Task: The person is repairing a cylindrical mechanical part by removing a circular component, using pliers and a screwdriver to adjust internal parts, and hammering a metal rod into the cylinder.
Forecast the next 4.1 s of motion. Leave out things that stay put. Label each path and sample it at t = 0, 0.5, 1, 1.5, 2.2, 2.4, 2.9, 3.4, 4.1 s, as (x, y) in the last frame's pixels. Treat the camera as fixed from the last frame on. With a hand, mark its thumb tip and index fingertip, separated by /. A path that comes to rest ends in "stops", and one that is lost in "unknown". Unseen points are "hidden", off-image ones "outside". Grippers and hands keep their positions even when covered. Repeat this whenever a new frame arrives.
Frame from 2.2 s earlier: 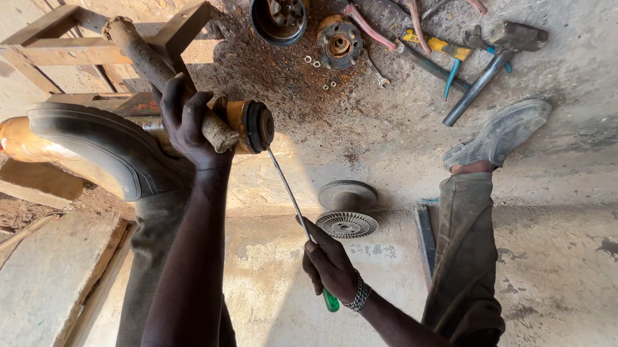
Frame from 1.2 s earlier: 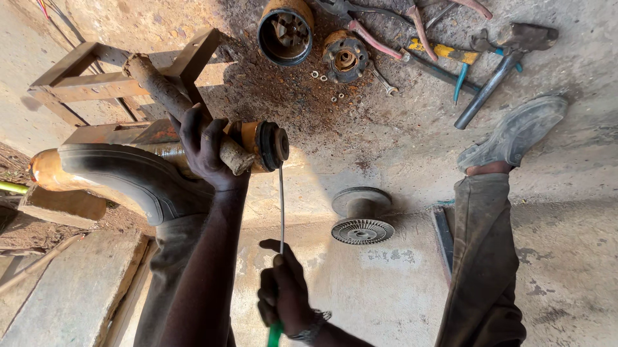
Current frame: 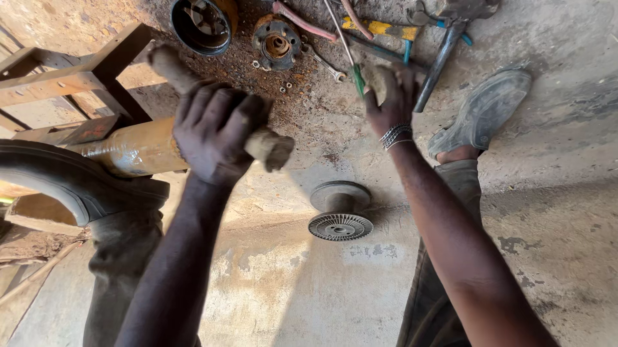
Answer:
green-handled screwdriver: (346, 44) (358, 8) (358, 8) (358, 8) (358, 8) (358, 8) (346, 42) (261, 243) (217, 252)
metal-handled sledge hammer: (448, 40) (505, 50) (495, 225) (509, 181) (532, 105) (554, 14) (403, 27) stops
thick rusty metal rod: (220, 108) (338, 101) (322, 116) (320, 119) (349, 119) (169, 69) (96, 130) (105, 122) (107, 128)
left hand: (277, 103)/(259, 98) (378, 84)/(378, 81) (355, 100)/(357, 99) (350, 106)/(351, 105) (388, 135)/(375, 129) (243, 104)/(223, 97) (151, 125)/(134, 129) (144, 121)/(142, 122) (148, 123)/(139, 120)
right hand: (374, 89)/(387, 66) (480, 61)/(492, 51) (464, 209)/(447, 200) (558, 186)/(543, 178) (459, 126)/(477, 114) (478, 58)/(511, 24) (340, 72)/(348, 54) (279, 266)/(263, 266) (209, 267)/(199, 272)

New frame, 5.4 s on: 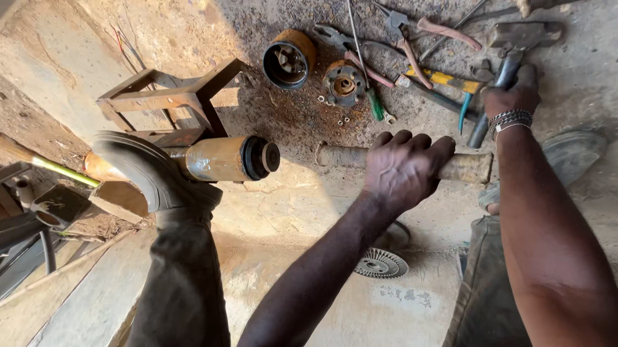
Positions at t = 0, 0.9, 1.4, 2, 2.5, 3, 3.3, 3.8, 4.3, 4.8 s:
metal-handled sledge hammer: (505, 75) (574, 289) (536, 245) (493, 195) (477, 191) (467, 193) outside (521, 214) (543, 128) (529, 70)
thick rusty metal rod: (404, 162) (365, 138) (363, 141) (362, 137) (355, 134) (358, 134) (361, 136) (378, 141) (339, 107) (201, 101)
left hand: (437, 160)/(438, 151) (394, 129)/(391, 130) (391, 136)/(390, 140) (387, 134)/(387, 138) (384, 130)/(381, 133) (386, 129)/(382, 133) (387, 129)/(383, 133) (400, 136)/(401, 142) (365, 132)/(362, 123) (236, 102)/(220, 99)
right hand: (482, 86)/(508, 76) (532, 273)/(512, 273) outside (456, 186)/(452, 190) (448, 184)/(441, 189) (448, 183)/(440, 188) outside/(612, 208) (483, 213)/(490, 220) (521, 143)/(548, 133) (424, 81)/(440, 58)

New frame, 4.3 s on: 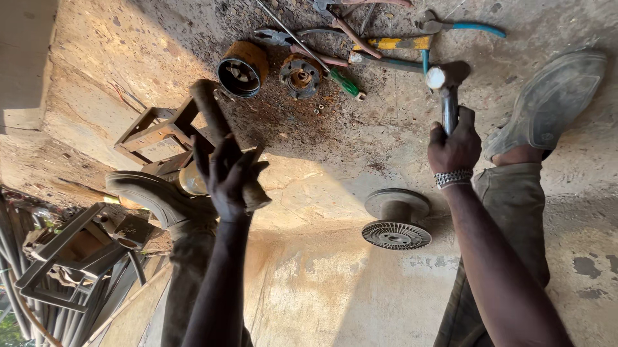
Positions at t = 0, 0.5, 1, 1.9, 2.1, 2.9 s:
green-handled screwdriver: (307, 48) (307, 48) (240, 239) (185, 265) (164, 257) (303, 87)
metal-handled sledge hammer: (450, 108) (419, 58) (419, 58) (419, 58) (419, 58) (411, 58)
thick rusty metal rod: (228, 145) (132, 162) (140, 160) (137, 162) (141, 169) (257, 151)
round metal shaft-end disc: (227, 169) (227, 169) (227, 169) (216, 174) (212, 181) (200, 169)
left hand: (261, 158)/(254, 152) (164, 155)/(148, 156) (172, 159)/(152, 156) (169, 160)/(153, 159) (170, 161)/(153, 161) (284, 149)/(282, 138)
right hand: (434, 126)/(453, 112) (331, 90)/(333, 69) (278, 261)/(274, 259) (203, 283)/(212, 279) (199, 269)/(203, 271) (391, 84)/(415, 42)

